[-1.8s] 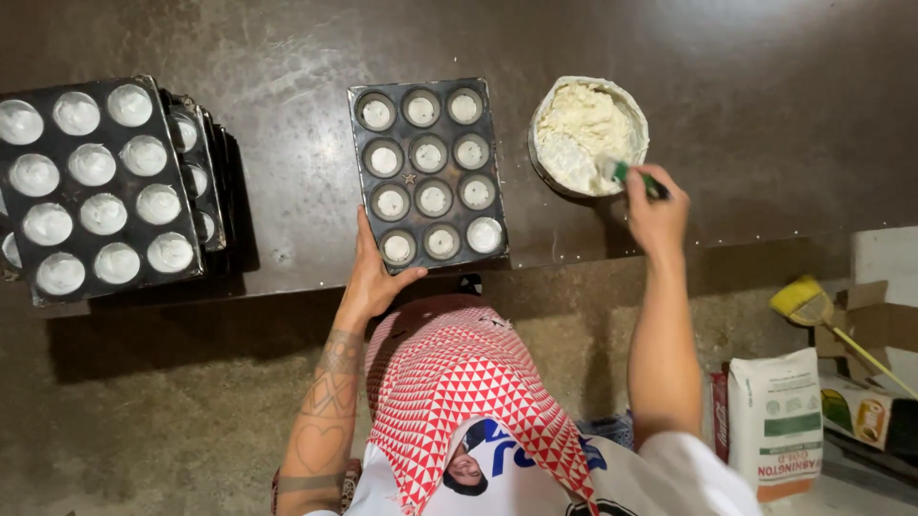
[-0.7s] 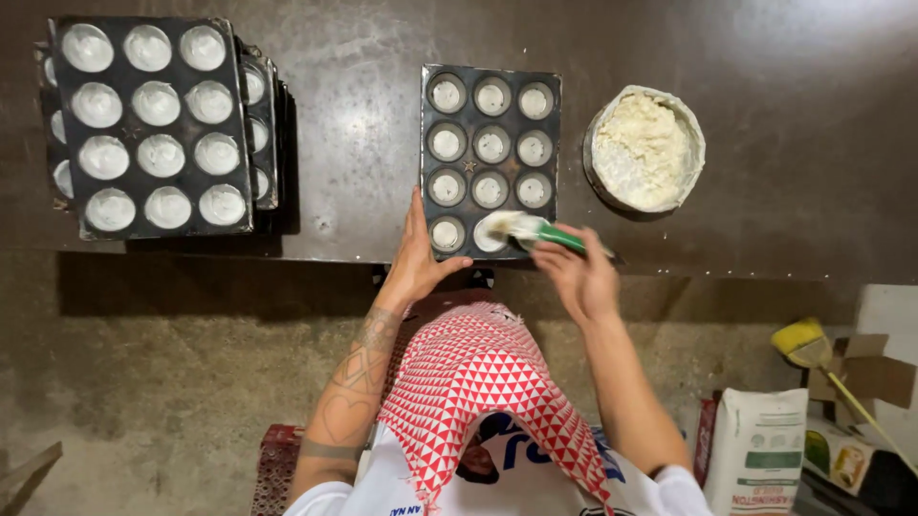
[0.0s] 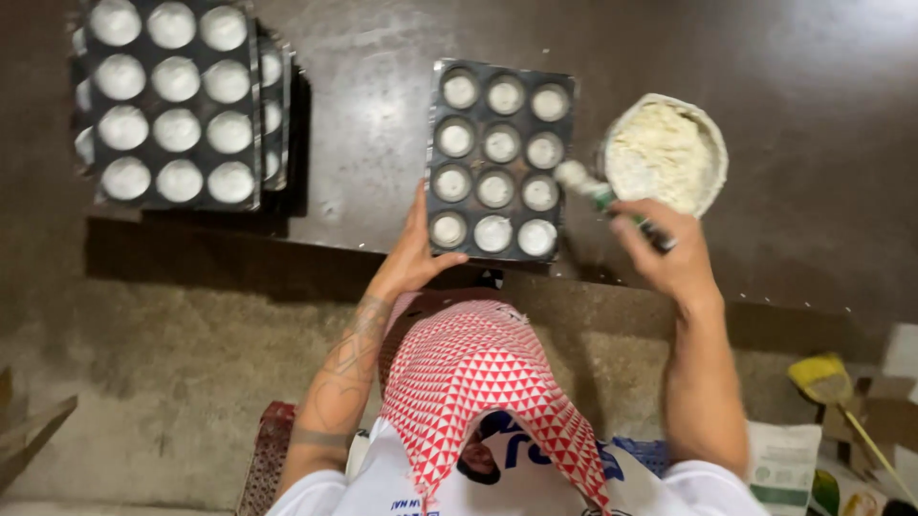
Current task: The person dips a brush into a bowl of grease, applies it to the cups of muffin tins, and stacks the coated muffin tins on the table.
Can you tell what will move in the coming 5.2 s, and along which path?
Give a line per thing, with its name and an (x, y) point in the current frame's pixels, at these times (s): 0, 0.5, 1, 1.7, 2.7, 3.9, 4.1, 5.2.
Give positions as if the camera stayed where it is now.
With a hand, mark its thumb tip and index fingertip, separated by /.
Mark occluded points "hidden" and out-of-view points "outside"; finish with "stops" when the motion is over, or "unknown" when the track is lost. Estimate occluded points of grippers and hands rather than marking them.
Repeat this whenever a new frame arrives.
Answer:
green-handled brush: (608, 202) (441, 216) (685, 210) (570, 209) (682, 197) (709, 200) (680, 194) (562, 194)
right hand: (624, 225)/(618, 208) (431, 219)/(435, 218) (702, 214)/(695, 215) (592, 244)/(575, 220) (684, 187)/(686, 188) (716, 203)/(709, 200) (682, 188)/(684, 187) (597, 193)/(573, 186)

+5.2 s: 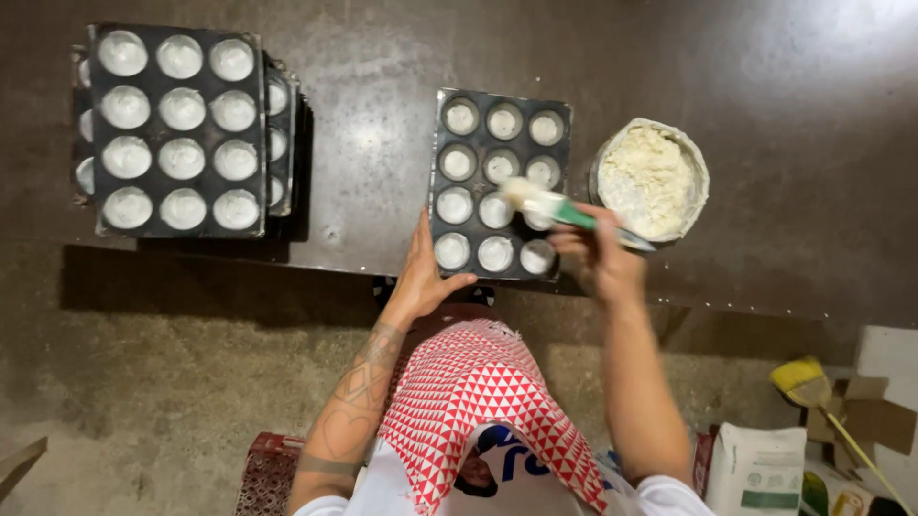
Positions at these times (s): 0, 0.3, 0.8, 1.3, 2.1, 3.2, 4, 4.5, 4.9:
green-handled brush: (568, 214) (696, 216) (612, 207) (587, 173) (659, 204) (688, 205) (464, 154) (650, 222) (672, 206)
right hand: (603, 213)/(578, 206) (703, 216)/(704, 218) (625, 231)/(617, 210) (627, 170)/(601, 167) (663, 220)/(665, 205) (692, 203)/(692, 203) (460, 164)/(464, 161) (670, 226)/(659, 216) (675, 202)/(679, 200)

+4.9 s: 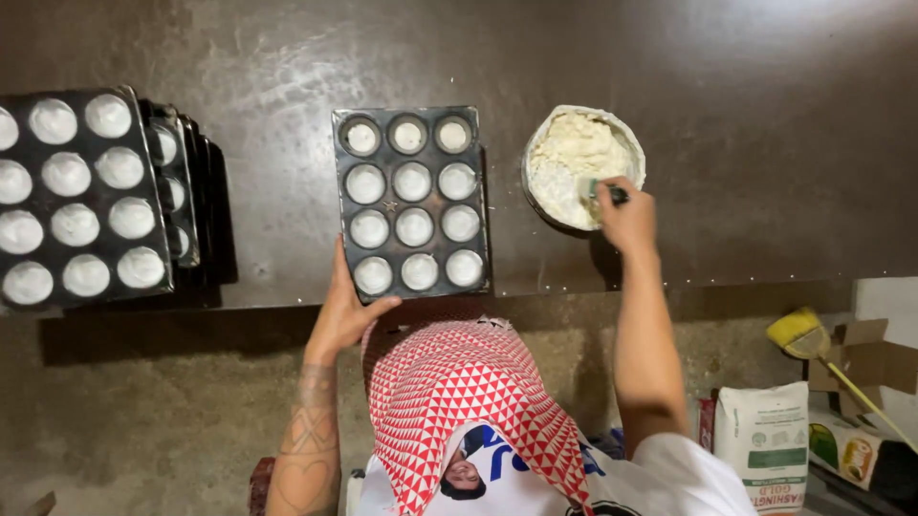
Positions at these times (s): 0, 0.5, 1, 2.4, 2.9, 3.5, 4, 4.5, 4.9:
green-handled brush: (602, 192) (499, 168) (544, 142) (465, 129) (595, 180) (395, 159) (467, 151) (492, 232) (578, 209)
dark twelve-cup muffin tin: (413, 202) (413, 202) (413, 202) (413, 202) (413, 202) (413, 202) (413, 202) (426, 192) (379, 175)
left hand: (402, 302)/(339, 232) (408, 306)/(343, 238) (410, 302)/(343, 237) (417, 305)/(351, 238) (410, 302)/(346, 235) (410, 306)/(344, 239) (407, 304)/(339, 238) (381, 285)/(359, 263) (329, 276)/(332, 251)
right hand: (604, 187)/(609, 185) (533, 199)/(499, 179) (579, 151)/(558, 140) (494, 111)/(470, 119) (594, 176)/(600, 169) (437, 181)/(395, 169) (513, 166)/(485, 151) (533, 245)/(508, 231) (631, 242)/(594, 211)

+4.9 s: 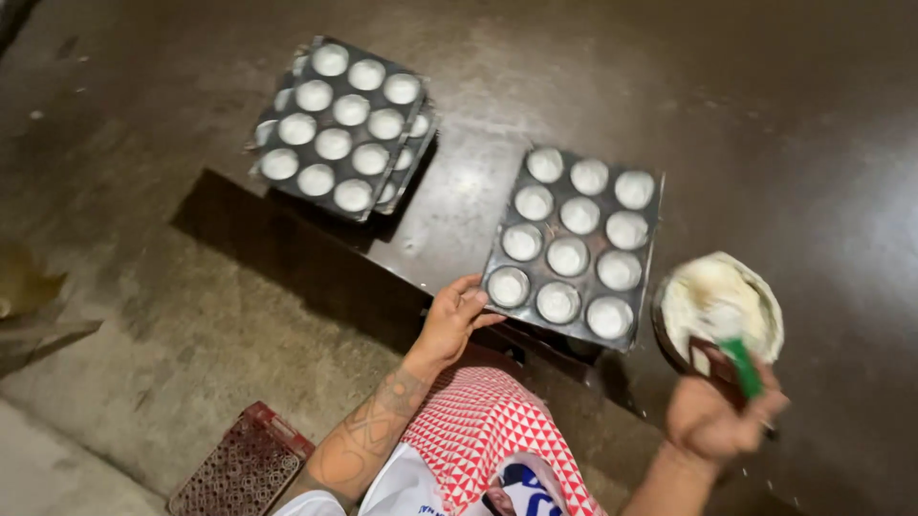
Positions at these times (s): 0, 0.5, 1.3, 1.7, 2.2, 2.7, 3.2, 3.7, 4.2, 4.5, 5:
green-handled brush: (736, 354) (685, 324) (701, 357) (804, 377) (713, 360) (630, 353) (733, 331) (642, 365) (601, 344) (755, 372) (711, 346)
dark twelve-cup muffin tin: (574, 241) (349, 116) (374, 116) (354, 139) stops
left hand: (483, 294)/(490, 277) (400, 195)/(377, 184) (344, 196)/(315, 177) (474, 313)/(453, 268) (535, 348)/(513, 260) (543, 351)/(521, 263) (533, 350)/(509, 263) (534, 347)/(513, 261) (539, 346)/(516, 260) (536, 350)/(519, 264) (534, 351)/(517, 264)
right hand: (780, 407)/(751, 363) (733, 370)/(703, 333) (744, 402)/(719, 368) (824, 384)/(812, 386) (715, 387)/(717, 367) (649, 339)/(630, 348) (736, 335)/(738, 332) (665, 406)/(644, 373) (638, 352)/(608, 341) (767, 382)/(761, 377) (723, 364)/(720, 349)

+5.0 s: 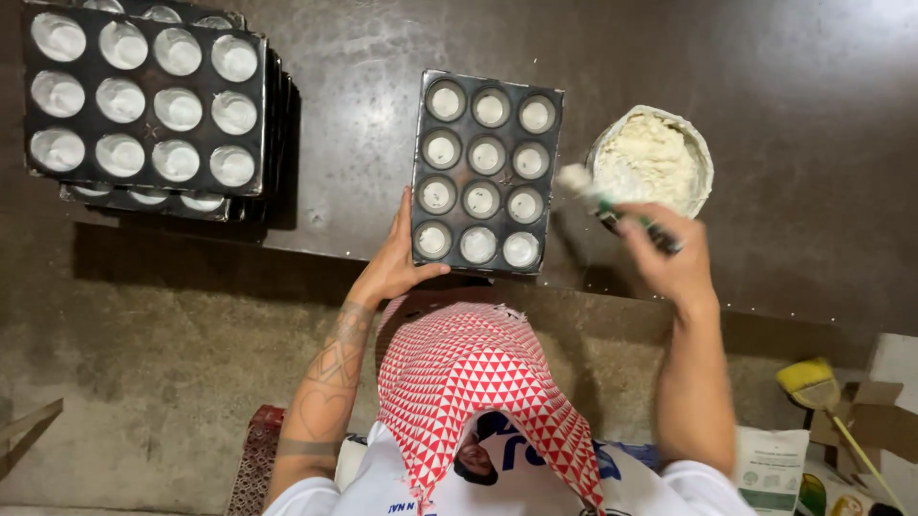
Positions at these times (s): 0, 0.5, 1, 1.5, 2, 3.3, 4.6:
green-handled brush: (611, 211) (431, 238) (651, 217) (652, 170) (528, 199) (513, 224) (582, 195)
right hand: (626, 225)/(620, 210) (420, 248)/(423, 246) (667, 222)/(661, 221) (665, 170)/(658, 171) (526, 211)/(522, 208) (557, 261)/(512, 229) (597, 203)/(594, 193)

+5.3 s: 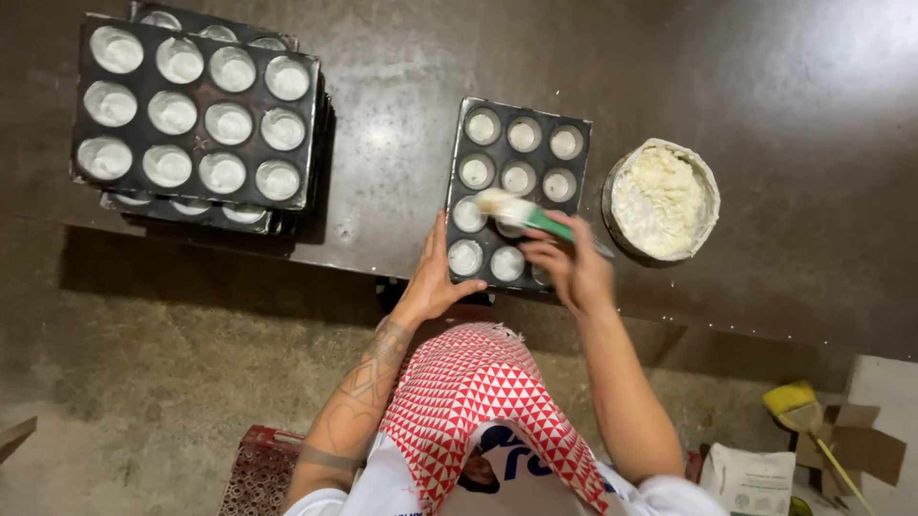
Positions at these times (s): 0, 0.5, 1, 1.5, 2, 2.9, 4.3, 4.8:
green-handled brush: (539, 221) (669, 189) (609, 212) (621, 203) (700, 228) (542, 166) (476, 160) (710, 234)
right hand: (581, 226)/(550, 220) (676, 178)/(676, 181) (631, 246)/(608, 224) (653, 214)/(633, 206) (706, 227)/(710, 224) (567, 149)/(547, 155) (467, 160)/(486, 166) (722, 234)/(711, 231)

